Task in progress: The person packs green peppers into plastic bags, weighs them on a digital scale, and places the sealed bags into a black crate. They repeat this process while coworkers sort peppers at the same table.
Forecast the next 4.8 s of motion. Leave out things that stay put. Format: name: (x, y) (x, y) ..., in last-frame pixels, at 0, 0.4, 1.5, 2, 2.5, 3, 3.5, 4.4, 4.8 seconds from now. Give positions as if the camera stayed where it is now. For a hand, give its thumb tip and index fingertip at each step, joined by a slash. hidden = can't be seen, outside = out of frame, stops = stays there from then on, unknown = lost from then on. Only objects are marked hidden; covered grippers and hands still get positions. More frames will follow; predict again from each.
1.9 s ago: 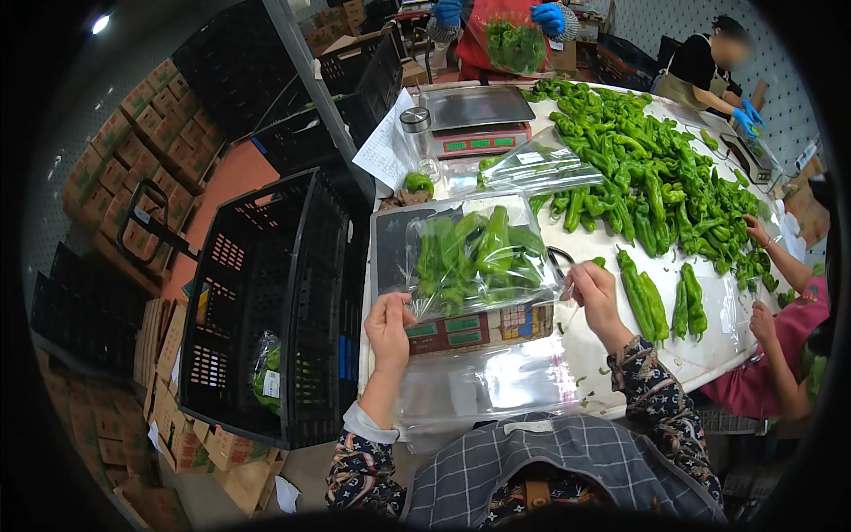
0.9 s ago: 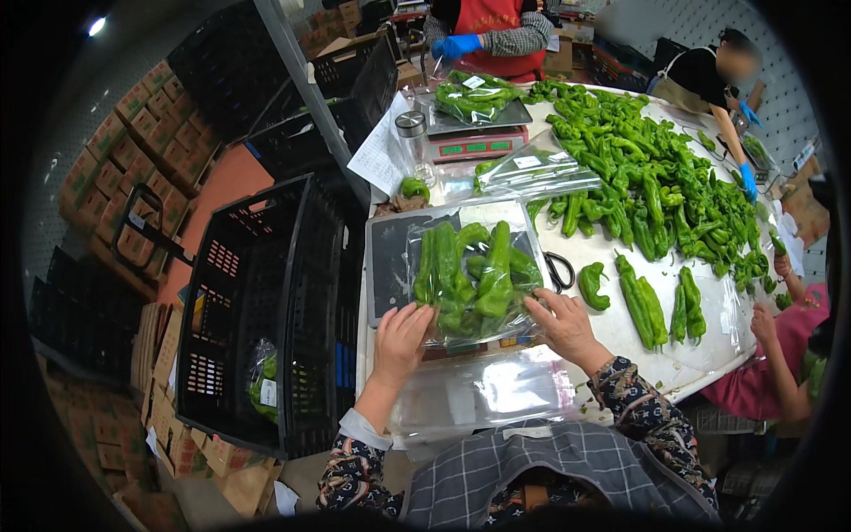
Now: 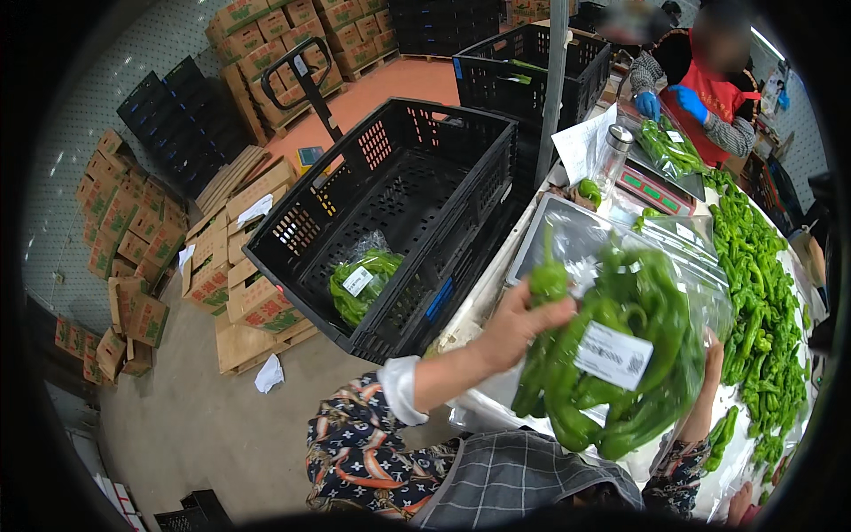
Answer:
filled clear bag of green peppers: (614, 348) (396, 147) (381, 249) stops
left hand: (564, 306)/(564, 284) (337, 168)/(327, 161) (362, 197)/(344, 183) (566, 357)/(555, 350) (480, 366)/(484, 350) (535, 412)/(537, 407) (554, 421)/(566, 409) (475, 424)/(473, 406) (490, 398)/(491, 384)
right hand: (702, 333)/(686, 334) (679, 352)/(667, 352) outside (626, 452)/(633, 446) (622, 461)/(621, 462) (619, 463)/(617, 466) (627, 447)/(624, 445) (629, 369)/(636, 351) (631, 354)/(636, 342)

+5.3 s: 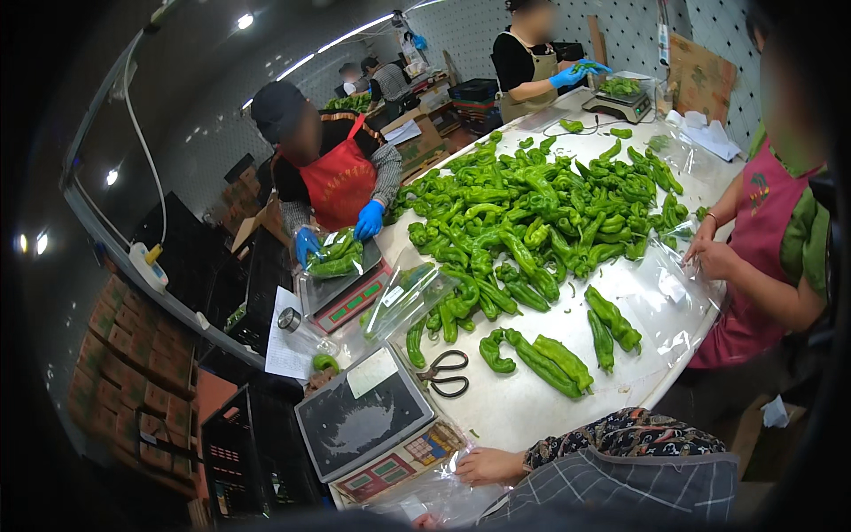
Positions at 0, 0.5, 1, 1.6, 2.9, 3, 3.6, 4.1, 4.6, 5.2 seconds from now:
clear plastic bag with white label: (439, 495) (417, 471) (438, 404) (471, 434) (445, 355) (472, 358) (479, 387) (486, 388) (485, 404) (483, 408)
long green pepper: (540, 363) (540, 363) (540, 363) (540, 363) (576, 311) (594, 309) (524, 404) (500, 399) (488, 404) (487, 413)
left hand: (422, 518)/(419, 515) outside (487, 439)/(452, 414) (427, 473)/(404, 457) (438, 409)/(435, 398) (439, 405)/(434, 393) (485, 410)/(476, 390) (507, 421)/(506, 402) (509, 444)/(504, 432) (502, 430)/(502, 426)
right hand: (470, 485)/(463, 480) (465, 402)/(464, 405) (486, 412)/(481, 407) (483, 403)/(473, 400) (607, 318)/(610, 282) (632, 322)/(641, 285) (542, 431)/(536, 419) (529, 421)/(512, 416) (526, 420)/(505, 414) (584, 388)/(571, 373)

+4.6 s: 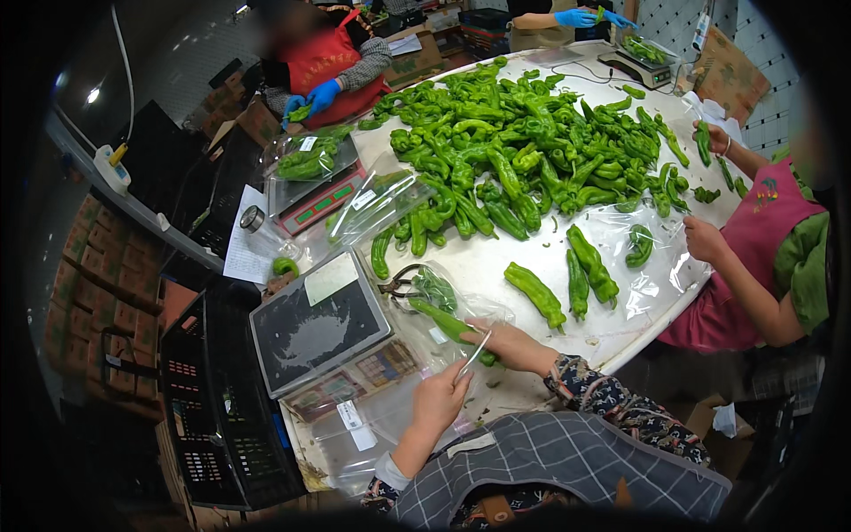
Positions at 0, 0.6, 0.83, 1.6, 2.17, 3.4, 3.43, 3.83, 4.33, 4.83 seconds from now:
clear plastic bag with white label: (449, 326) (448, 329) (460, 326) (456, 332) (453, 335) (457, 337) stops
light green pepper: (536, 294) (527, 305) (503, 372) (437, 337) (446, 341) hidden hidden (448, 358) (445, 358) (438, 360)
bumpy green pepper: (593, 265) (593, 265) (593, 265) (593, 265) (593, 265) (457, 344) (454, 341) (464, 328) (465, 325) hidden
small dark green pepper: (577, 283) (577, 283) (577, 283) (577, 283) (577, 283) (577, 283) (577, 283) (577, 283) (552, 312) (454, 334)
left hand: (469, 374)/(465, 361) (464, 358)/(464, 353) (476, 360)/(476, 348) (483, 384)/(485, 368) (475, 393)/(477, 377) (486, 385)/(487, 366) (483, 386)/(484, 367) (477, 385)/(479, 370) (473, 374)/(479, 360) (477, 385)/(479, 374)
right hand: (489, 352)/(468, 341) (556, 330)/(543, 311) (532, 373)/(514, 368) (471, 368)/(477, 323) (495, 357)/(497, 327) (496, 364)/(491, 342) (491, 363)/(487, 337) (518, 399)/(500, 385) (576, 304)/(562, 300) (502, 384)/(489, 377)

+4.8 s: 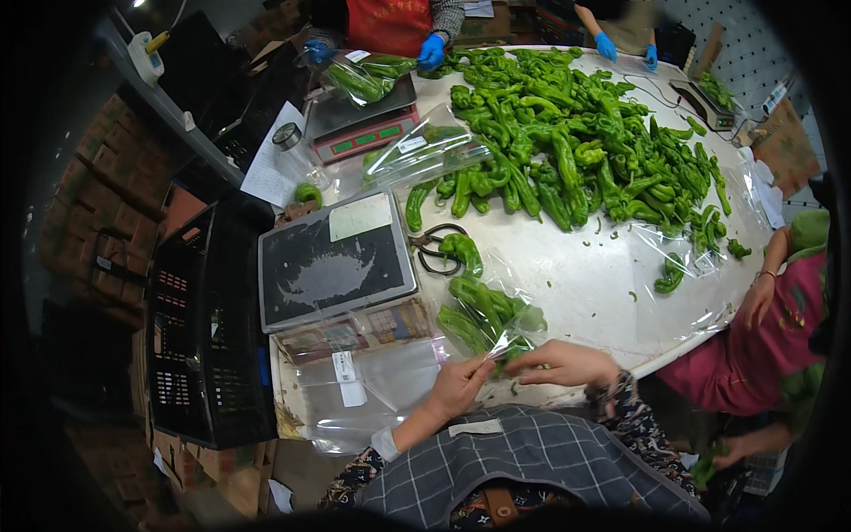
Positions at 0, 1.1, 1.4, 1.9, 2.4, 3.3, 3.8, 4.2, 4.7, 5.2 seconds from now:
curled green pepper: (464, 253) (516, 374) (493, 342) (467, 326) hidden hidden hidden hidden hidden hidden
handful of green peppers: hidden hidden hidden hidden (555, 200) (568, 263) (573, 325) (516, 342) (489, 318) (483, 318)
left hand: (492, 366)/(495, 355) (493, 353)/(501, 346) (489, 342)/(492, 326) (485, 357)/(490, 343) (475, 363)/(479, 354) (481, 366)/(483, 358) (490, 345)/(491, 334) (493, 345)/(495, 327) (505, 357)/(510, 337) (500, 364)/(505, 346)
right hand: (521, 373)/(508, 361) (512, 361)/(496, 359) (499, 328)/(493, 313) (485, 340)/(486, 309) (548, 222)/(565, 200) (574, 291)/(583, 255) (588, 354)/(577, 312) (516, 361)/(525, 322) (501, 344)/(499, 303) (493, 338)/(480, 306)

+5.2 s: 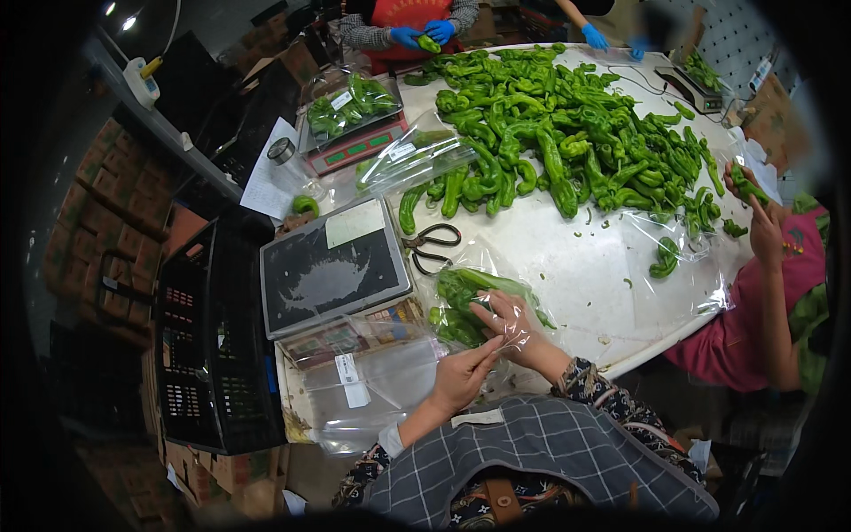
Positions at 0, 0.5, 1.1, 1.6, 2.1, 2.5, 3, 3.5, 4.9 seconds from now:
clear plastic bag with white label: (481, 303) (486, 303) (385, 240) (338, 245) stops
dark green pepper: hidden hidden hidden hidden (500, 177) (520, 230) (522, 253) (521, 256) (516, 246)
left hand: (495, 357)/(499, 339) (502, 366)/(506, 344) (463, 376)/(457, 346) (460, 374)/(461, 358) (464, 364)/(468, 351) (368, 354)/(348, 334) (360, 369)/(358, 371) (327, 321)/(324, 309) (312, 471)/(312, 463)
right hand: (488, 333)/(472, 302) (515, 321)/(502, 317) (349, 168)/(334, 179) (422, 217)/(424, 229) (505, 203)/(501, 174) (538, 253)/(538, 232) (546, 274)/(545, 254) (542, 285)/(540, 263) (510, 253)/(509, 240)

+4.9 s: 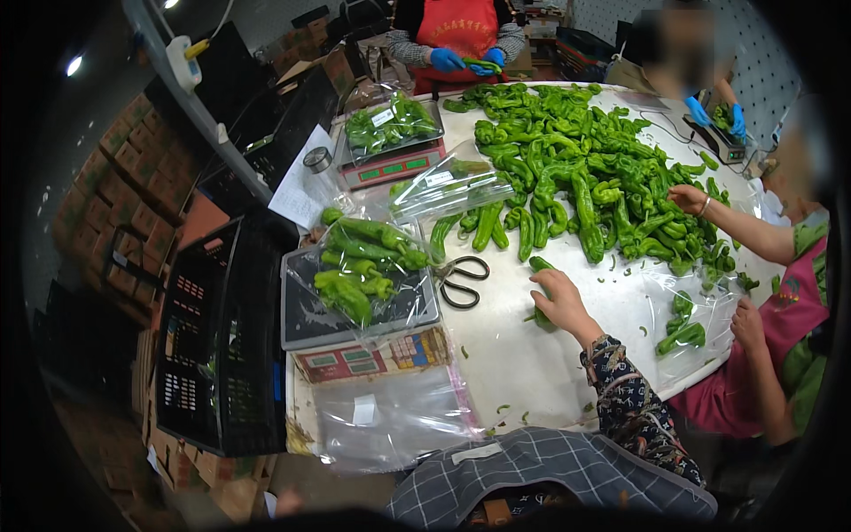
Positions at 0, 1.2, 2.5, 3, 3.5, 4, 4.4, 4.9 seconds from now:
dark green pepper: (543, 287) hidden (566, 286) stops
bunch of slender green peppers: (532, 229) (527, 257) (498, 279) stops
large thick green pepper: hidden hidden (511, 336) (492, 363) (481, 325) (344, 266) hidden hidden
left hand: (308, 485)/(309, 477) (315, 505)/(307, 503) (487, 428)/(476, 424) (477, 382)/(470, 355) (410, 337)/(388, 309) (364, 314)/(363, 309) (430, 374)/(421, 361) (449, 384)/(450, 372)
right hand: (536, 294)/(535, 280) (555, 275)/(541, 257) (542, 357)/(526, 327) (525, 365)/(514, 321) (512, 344)/(499, 309) (364, 286)/(354, 257) (464, 304)/(456, 300) (504, 287)/(501, 281)

